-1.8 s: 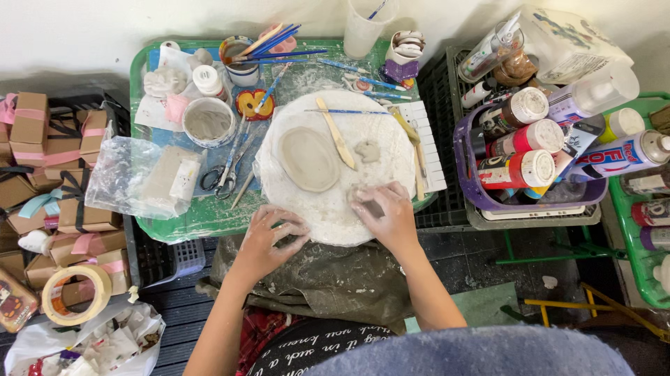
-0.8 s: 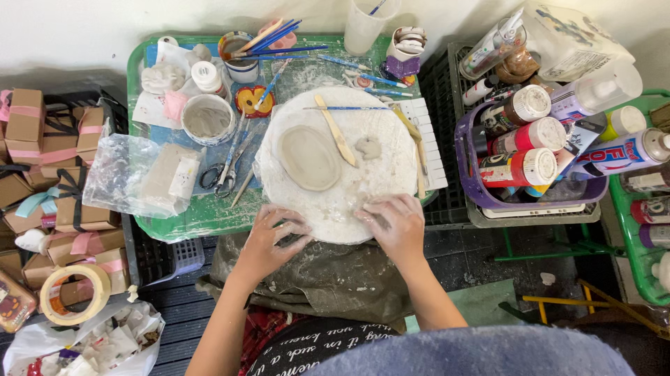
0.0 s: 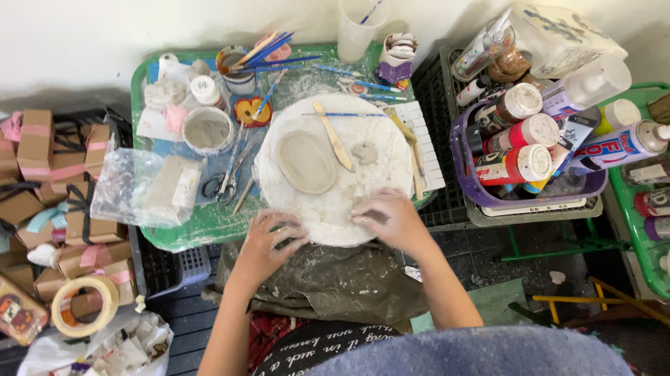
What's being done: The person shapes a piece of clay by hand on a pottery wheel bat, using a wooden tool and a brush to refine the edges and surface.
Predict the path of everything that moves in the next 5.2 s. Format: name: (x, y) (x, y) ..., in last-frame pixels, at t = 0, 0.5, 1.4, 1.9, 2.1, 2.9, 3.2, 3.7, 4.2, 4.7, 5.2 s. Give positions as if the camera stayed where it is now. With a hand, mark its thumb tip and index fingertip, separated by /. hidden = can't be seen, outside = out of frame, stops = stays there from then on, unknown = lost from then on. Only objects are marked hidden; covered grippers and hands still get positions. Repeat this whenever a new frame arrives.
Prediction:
thin blue paintbrush: (345, 115) (345, 115) (345, 115) (345, 115) (345, 115) (345, 115) (345, 115) (345, 115) (390, 165) (394, 194) (329, 173)
lump of grey clay: (363, 209) (359, 195) (356, 195) (359, 195) (357, 196) (387, 181) (390, 196) (411, 192) (416, 191) (435, 206) (409, 209)
left hand: (302, 244)/(302, 235) (303, 246)/(305, 236) (303, 245)/(303, 235) (303, 246)/(304, 235) (303, 246)/(304, 236) (302, 246)/(303, 236) (302, 246)/(303, 236) (286, 229)/(270, 206) (309, 237)/(306, 214) (300, 232)/(291, 209) (300, 233)/(296, 210)
right hand: (356, 223)/(355, 217) (366, 207)/(360, 193) (369, 201)/(372, 175) (361, 207)/(356, 193) (354, 208)/(352, 185) (388, 183)/(376, 166) (383, 194)/(374, 199) (405, 190)/(401, 175) (402, 188)/(410, 182) (415, 205)/(419, 196) (374, 166)/(383, 143)

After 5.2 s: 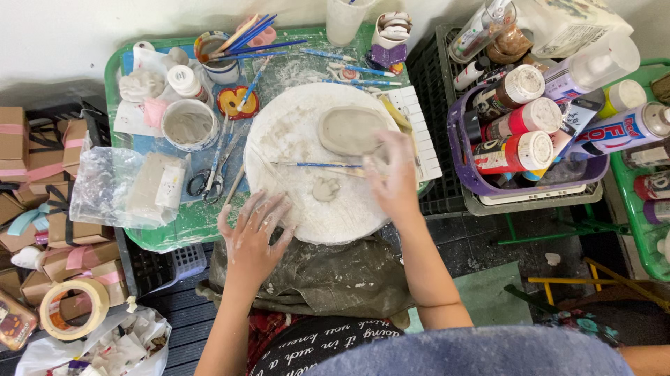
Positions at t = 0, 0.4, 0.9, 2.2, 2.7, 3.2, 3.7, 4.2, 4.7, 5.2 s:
thin blue paintbrush: (317, 164) (317, 164) (317, 164) outside outside stops
lump of grey clay: (404, 201) (383, 203) (359, 210) (359, 208) (357, 202) (355, 203) (353, 205) (354, 209) (375, 187) (322, 208)
left hand: (292, 228)/(287, 204) (309, 240)/(287, 203) (318, 240)/(286, 208) (317, 243)/(287, 211) (312, 235)/(285, 202) (329, 208)/(310, 174) (336, 213)/(326, 187) (333, 216)/(322, 187) (317, 209)/(307, 187) (316, 216)/(312, 206)
right hand: (367, 157)/(377, 131) (363, 201)/(372, 192) (357, 222)/(352, 205) outside (358, 212)/(361, 188) (352, 212)/(357, 194) (349, 215)/(357, 196) (347, 218)/(359, 195) (373, 189)/(368, 173) (327, 211)/(319, 198)

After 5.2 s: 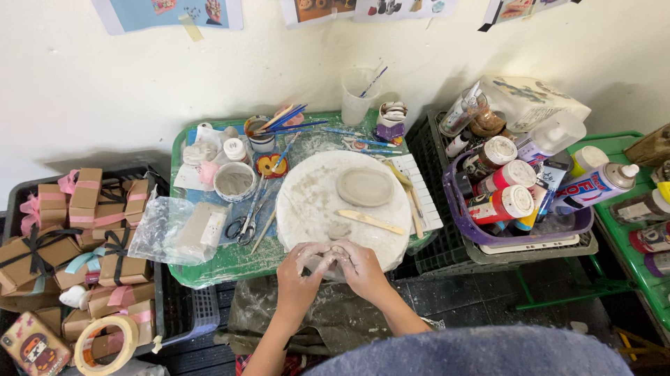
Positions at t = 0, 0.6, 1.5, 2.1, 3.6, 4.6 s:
lump of grey clay: (334, 254) (339, 265) (323, 268) (326, 271) (329, 251) (338, 261)
small flat clay piece: (338, 231) (338, 231) (341, 231) (336, 232) (362, 223) (363, 222)
left hand: (329, 259)/(325, 250) (329, 268)/(328, 255) (322, 280)/(317, 264) (324, 283)/(321, 265) (328, 264)/(322, 249) (336, 271)/(330, 258)
right hand: (339, 257)/(332, 246) (345, 272)/(339, 251) (364, 249)/(361, 230) (360, 249)/(348, 232) (381, 237)/(373, 224) (380, 235)/(370, 222)

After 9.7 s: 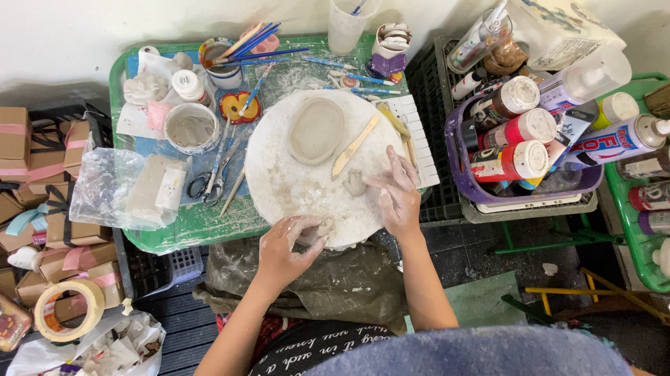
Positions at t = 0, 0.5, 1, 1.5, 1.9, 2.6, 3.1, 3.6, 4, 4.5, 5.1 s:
right hand: (379, 189)/(363, 180) (380, 193)/(367, 184) (361, 178)/(361, 167) (365, 177)/(361, 165) (368, 178)/(357, 167) (379, 180)/(359, 173) (375, 182)/(357, 173) (385, 180)/(365, 168) (387, 183)/(368, 172) (389, 184)/(370, 173) (346, 240)/(351, 213)

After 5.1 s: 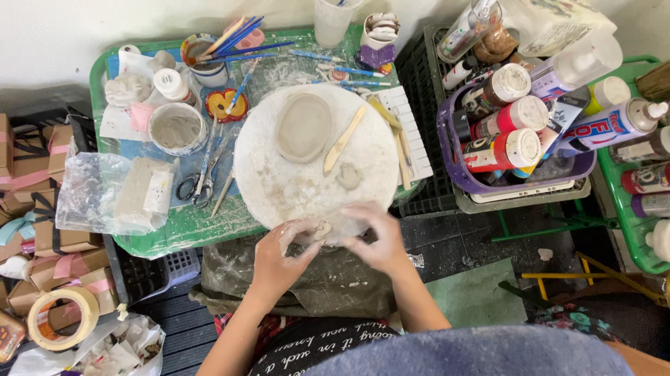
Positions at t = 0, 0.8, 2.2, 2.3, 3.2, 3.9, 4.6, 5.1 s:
lump of grey clay: (321, 229) (315, 219) (310, 222) (316, 224) (365, 200) (361, 196) (326, 210) (328, 215)
left hand: (319, 245)/(312, 227) (310, 232)/(304, 218) (299, 224)/(300, 211) (308, 224)/(313, 218) (288, 224)/(284, 208) (293, 202)/(282, 176) (316, 229)/(323, 210) (317, 228)/(317, 212)
right hand: (340, 239)/(344, 212) (324, 238)/(324, 209) (314, 239)/(315, 206) (316, 236)/(316, 209) (361, 201)/(358, 182) (359, 199)/(357, 181) (324, 217)/(324, 202) (328, 215)/(325, 207)

